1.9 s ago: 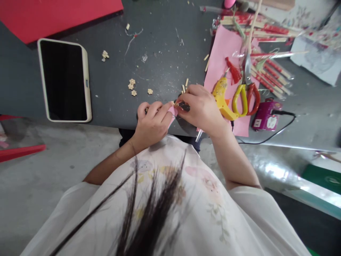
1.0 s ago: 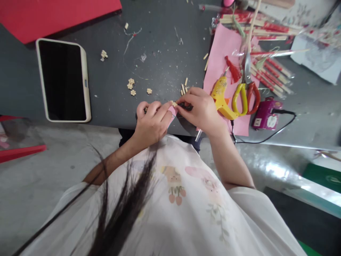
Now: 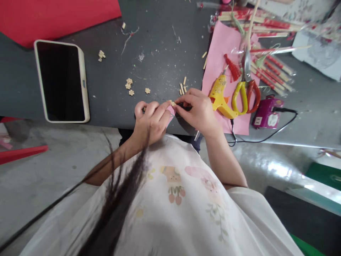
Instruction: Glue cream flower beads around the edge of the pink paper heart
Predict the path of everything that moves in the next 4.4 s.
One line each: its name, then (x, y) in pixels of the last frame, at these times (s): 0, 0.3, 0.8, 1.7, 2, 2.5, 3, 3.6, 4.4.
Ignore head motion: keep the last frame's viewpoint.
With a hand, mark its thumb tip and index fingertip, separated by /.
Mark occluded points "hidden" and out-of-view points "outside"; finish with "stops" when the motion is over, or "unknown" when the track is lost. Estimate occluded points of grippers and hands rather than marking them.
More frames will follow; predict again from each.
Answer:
left hand: (166, 117)/(170, 117) (167, 118)/(170, 116) (168, 118)/(170, 116) (167, 118)/(170, 116) (167, 118)/(170, 116) (167, 118)/(170, 116) (168, 118)/(171, 115) (167, 116)/(169, 117) (153, 116)/(161, 122)
right hand: (175, 105)/(174, 105) (176, 106)/(175, 105) (176, 105)/(175, 106) (175, 107)/(174, 104) (174, 105)/(175, 105) (177, 106)/(175, 103) (176, 105)/(173, 105) (181, 104)/(177, 109) (198, 108)/(197, 112)

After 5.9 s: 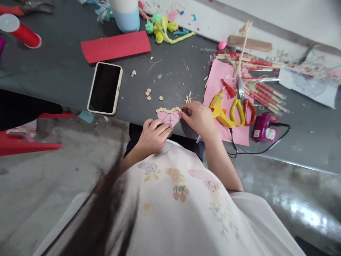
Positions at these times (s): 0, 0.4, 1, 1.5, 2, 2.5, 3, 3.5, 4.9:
cream flower bead: (147, 93) (147, 93) (147, 93) (147, 93) (147, 93) (149, 93) (151, 93) (153, 93) (158, 102)
cream flower bead: (149, 98) (149, 98) (149, 98) (149, 98) (149, 98) (149, 98) (149, 98) (154, 98) (157, 99)
left hand: (167, 131)/(173, 130) (167, 131)/(172, 130) (163, 131)/(170, 128) (163, 129)/(170, 125) (149, 108)/(155, 106) (150, 100)/(149, 101) (152, 99)/(149, 101) (152, 90)/(150, 97) (156, 99)/(156, 103)
right hand: (181, 113)/(180, 110) (181, 112)/(180, 110) (182, 122)/(179, 121) (179, 123)/(176, 120) (180, 118)/(176, 118) (175, 112)/(172, 113) (173, 110)/(170, 111) (169, 102)/(166, 103) (160, 101)/(161, 106)

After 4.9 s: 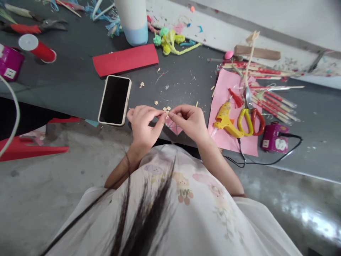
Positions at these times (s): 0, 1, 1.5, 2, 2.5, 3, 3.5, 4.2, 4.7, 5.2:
cream flower bead: (166, 114) (134, 116) (132, 118) (141, 122) (147, 124) (162, 124) (195, 135) (208, 140) (207, 141) (203, 141)
left hand: (166, 113)/(165, 115) (130, 115)/(134, 117) (129, 117)/(132, 118) (139, 122)/(141, 123) (145, 123)/(146, 125) (159, 123)/(159, 125) (193, 133)/(191, 134) (206, 139)/(203, 138) (201, 142)/(208, 141) (199, 142)/(199, 139)
right hand: (169, 114)/(170, 118) (147, 140)/(152, 146) (130, 152)/(137, 152) (140, 129)/(144, 125) (150, 133)/(151, 136) (233, 152)/(234, 162) (249, 157)/(249, 155) (209, 145)/(206, 142) (203, 144)/(202, 138) (200, 146)/(200, 139)

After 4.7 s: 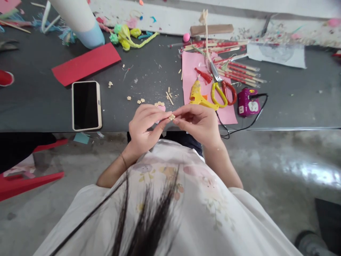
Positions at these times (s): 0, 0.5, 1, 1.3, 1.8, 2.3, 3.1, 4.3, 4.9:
pink paper heart: (159, 109) (159, 109) (159, 109) (159, 109) (159, 109) (152, 114) stops
yellow hot glue gun: (198, 95) (198, 95) (198, 95) (198, 95) (198, 95) (198, 95) (198, 95) (209, 97) (204, 109)
cream flower bead: (172, 117) (170, 117) (169, 117) (169, 116) (159, 126) (144, 115) (142, 114) stops
left hand: (170, 120)/(174, 116) (168, 121)/(168, 118) (168, 119)/(166, 122) (166, 118)/(165, 120) (155, 129)/(158, 127) (134, 125)/(138, 122) (139, 117)/(140, 117) (156, 121)/(159, 122) (194, 109)/(192, 106)
right hand: (171, 121)/(172, 116) (168, 123)/(169, 117) (168, 121)/(169, 120) (168, 121)/(169, 120) (158, 130)/(158, 127) (148, 118)/(146, 116) (163, 115)/(164, 118) (210, 111)/(209, 98) (204, 125)/(201, 111)

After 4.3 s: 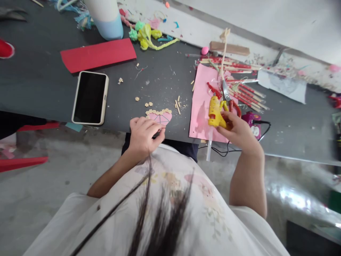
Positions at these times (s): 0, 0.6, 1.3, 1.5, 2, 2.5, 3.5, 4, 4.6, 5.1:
yellow hot glue gun: (216, 114) (211, 126) (264, 127) (283, 131) (245, 132) (185, 123) (180, 120) (179, 119) (170, 98) (160, 99)
left hand: (162, 128)/(164, 129) (202, 125)/(200, 120) (198, 132)/(197, 134) (208, 138)/(205, 137) (199, 144)/(203, 139) (150, 122)/(146, 120) (150, 118)/(145, 120) stops
right hand: (214, 128)/(216, 115) (208, 141)/(207, 126) (250, 139)/(246, 131) (268, 141)/(259, 133) (238, 141)/(227, 134) (183, 132)/(178, 137) (178, 127)/(172, 132) (177, 126)/(172, 132) (168, 104)/(161, 110) (158, 105)/(160, 120)

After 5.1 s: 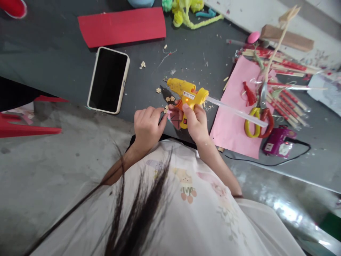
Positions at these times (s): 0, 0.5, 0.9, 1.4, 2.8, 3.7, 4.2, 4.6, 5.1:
yellow hot glue gun: (186, 95) (186, 95) (186, 95) (186, 95) (185, 95) (187, 95) (192, 96) (205, 105) (210, 107)
left hand: (167, 114)/(163, 112) (168, 114)/(164, 113) (168, 114)/(163, 115) (167, 114)/(162, 113) (163, 114)/(164, 115) (167, 115)/(163, 117) (169, 125)/(168, 124) (166, 114)/(163, 115) (166, 114)/(163, 115)
right hand: (184, 102)/(181, 119) (183, 102)/(178, 112) (183, 102)/(178, 113) (184, 102)/(180, 115) (183, 102)/(177, 108) (184, 103)/(177, 110) (188, 105)/(180, 111) (201, 114)/(192, 124) (205, 117)/(195, 123)

